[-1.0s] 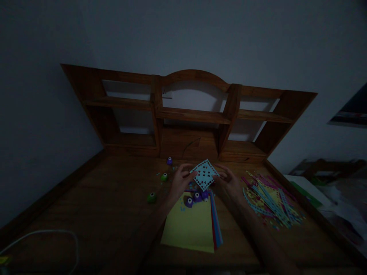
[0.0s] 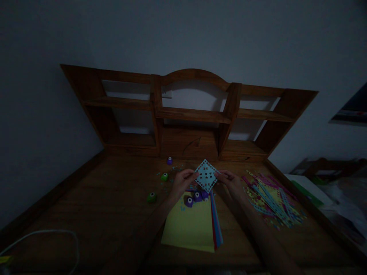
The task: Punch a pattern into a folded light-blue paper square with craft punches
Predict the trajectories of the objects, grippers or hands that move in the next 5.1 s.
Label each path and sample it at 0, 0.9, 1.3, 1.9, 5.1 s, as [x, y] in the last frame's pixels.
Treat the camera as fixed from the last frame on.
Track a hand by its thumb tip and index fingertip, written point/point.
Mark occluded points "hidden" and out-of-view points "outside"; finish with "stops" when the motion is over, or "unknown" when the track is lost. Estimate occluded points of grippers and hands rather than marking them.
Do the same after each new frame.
light-blue punched paper square: [206, 176] [237, 172] [274, 201] stops
green craft punch: hidden [212, 174] [212, 174] [212, 174] [208, 163]
left hand: [199, 174]/[198, 175] [182, 164]/[189, 168] [184, 167]/[190, 170] [193, 186]/[196, 186] unknown
right hand: [216, 174]/[217, 174] [250, 172]/[249, 171] [308, 197]/[307, 192] [303, 238]/[302, 229] [211, 166]/[208, 161]

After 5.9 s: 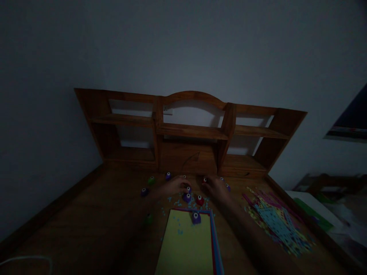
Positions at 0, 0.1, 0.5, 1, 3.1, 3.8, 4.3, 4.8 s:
stack of colored paper: [188, 243] [188, 243] [188, 243] [188, 243] [188, 243] [189, 235] [191, 225] [191, 225]
red craft punch: [200, 200] [200, 200] [200, 201] [195, 178] [191, 180] stops
purple craft punch: [188, 189] [188, 189] [188, 186] [162, 176] stops
purple craft punch: [187, 198] [187, 198] [187, 198] [187, 198] [176, 186] [150, 192] [124, 198] [124, 198]
left hand: [189, 192]/[193, 189] [189, 192]/[193, 189] [188, 189]/[191, 184] [163, 178]/[165, 173] [176, 190]/[179, 186] unknown
right hand: [205, 185]/[204, 180] [203, 182]/[202, 178] [200, 194]/[198, 186] [196, 180]/[195, 176] [205, 263]/[199, 236] [197, 268]/[184, 250] [203, 255]/[188, 241] [204, 256]/[191, 240]

